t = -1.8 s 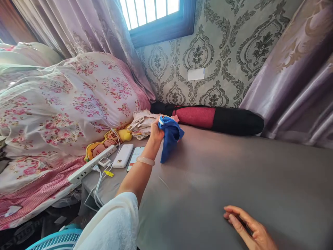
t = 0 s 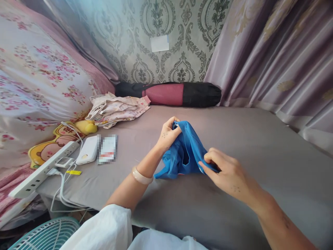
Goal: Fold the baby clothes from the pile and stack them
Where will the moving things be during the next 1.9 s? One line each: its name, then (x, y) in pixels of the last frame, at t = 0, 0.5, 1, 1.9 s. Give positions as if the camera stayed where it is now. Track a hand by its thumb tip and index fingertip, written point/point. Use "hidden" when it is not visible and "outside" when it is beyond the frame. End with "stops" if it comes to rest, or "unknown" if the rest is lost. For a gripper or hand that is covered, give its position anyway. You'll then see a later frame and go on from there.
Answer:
blue Pepsi baby T-shirt: (184, 150) (186, 158) (200, 159) (192, 160)
left hand: (188, 125)/(179, 128) (188, 127)/(185, 122) (194, 140)/(193, 137) (184, 138)/(182, 137)
right hand: (204, 162)/(210, 169) (195, 158)/(196, 153) (223, 143)/(224, 144) (206, 139)/(204, 140)

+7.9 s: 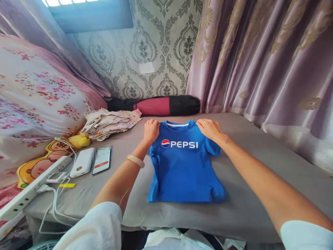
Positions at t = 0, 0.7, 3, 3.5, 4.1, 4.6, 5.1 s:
blue Pepsi baby T-shirt: (183, 161) (182, 162) (181, 156) (182, 156) (180, 151) stops
left hand: (159, 124)/(159, 125) (165, 127)/(163, 129) (152, 127)/(151, 129) (149, 129)/(146, 126) (165, 162)/(160, 167) (153, 162)/(146, 164) (149, 162)/(144, 166)
right hand: (198, 123)/(197, 124) (191, 129)/(192, 131) (208, 128)/(208, 128) unknown

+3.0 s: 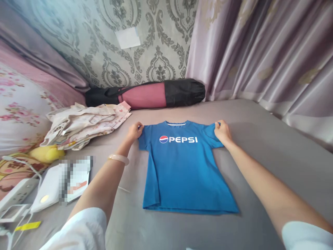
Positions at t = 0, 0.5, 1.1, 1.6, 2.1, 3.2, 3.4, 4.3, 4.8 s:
blue Pepsi baby T-shirt: (183, 163) (184, 162) (182, 162) (178, 167) (179, 168) (175, 161) (176, 159) (181, 164) (181, 164)
left hand: (143, 126)/(143, 128) (141, 129)/(136, 125) (161, 184)/(156, 189) (144, 188)/(135, 186) (138, 188)/(133, 189) (146, 148)/(141, 149) (145, 146)/(141, 145) (179, 153)/(177, 145) (170, 142)/(165, 135)

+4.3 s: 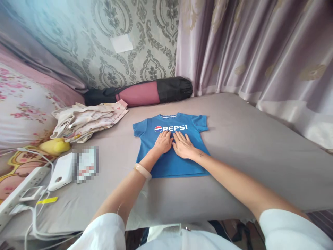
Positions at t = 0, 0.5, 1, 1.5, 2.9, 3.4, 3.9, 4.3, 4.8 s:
left hand: (172, 138)/(171, 132) (164, 130)/(160, 125) (164, 120)/(160, 116) (165, 128)/(161, 121) (177, 135)/(178, 131) (194, 120)/(192, 116) (200, 119)/(197, 117) (210, 126)/(204, 124) unknown
right hand: (174, 142)/(175, 134) (181, 131)/(185, 125) (178, 119)/(180, 114) (177, 128)/(178, 122) (203, 148)/(200, 148) (204, 149)/(200, 148) (209, 145)/(204, 144) (209, 147)/(206, 148) (203, 152)/(200, 148)

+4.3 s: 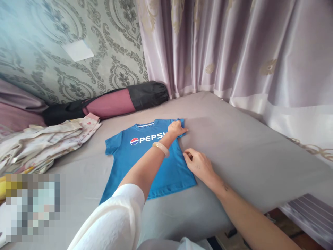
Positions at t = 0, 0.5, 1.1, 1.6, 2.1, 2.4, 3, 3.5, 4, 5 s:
right hand: (186, 154)/(183, 155) (180, 162)/(177, 157) (181, 169)/(173, 157) (183, 179)/(168, 162) (176, 164)/(171, 161) (173, 167)/(169, 156) (164, 151)/(163, 143) (162, 130)/(162, 125) (161, 127)/(162, 121) (158, 152)/(160, 140)

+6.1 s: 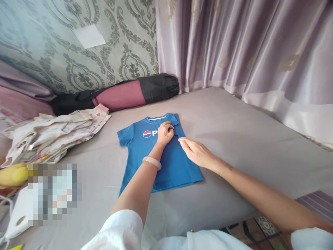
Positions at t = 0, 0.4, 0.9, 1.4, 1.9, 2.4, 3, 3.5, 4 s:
blue Pepsi baby T-shirt: (161, 153) (161, 153) (161, 154) (161, 152) (161, 152) (161, 152) (153, 154) stops
left hand: (169, 130)/(174, 129) (163, 128)/(166, 125) (161, 130)/(162, 126) (148, 166)/(139, 156) (144, 168)/(139, 159) (142, 168)/(138, 160) (125, 170)/(126, 172) (127, 171)/(129, 174) (126, 175)/(129, 174)
right hand: (181, 141)/(176, 141) (168, 122)/(172, 116) (167, 121)/(172, 115) (162, 121)/(166, 115) (162, 121)/(165, 116) (157, 126)/(160, 120) (124, 132)/(124, 135) (120, 138)/(122, 134) (129, 125)/(128, 129)

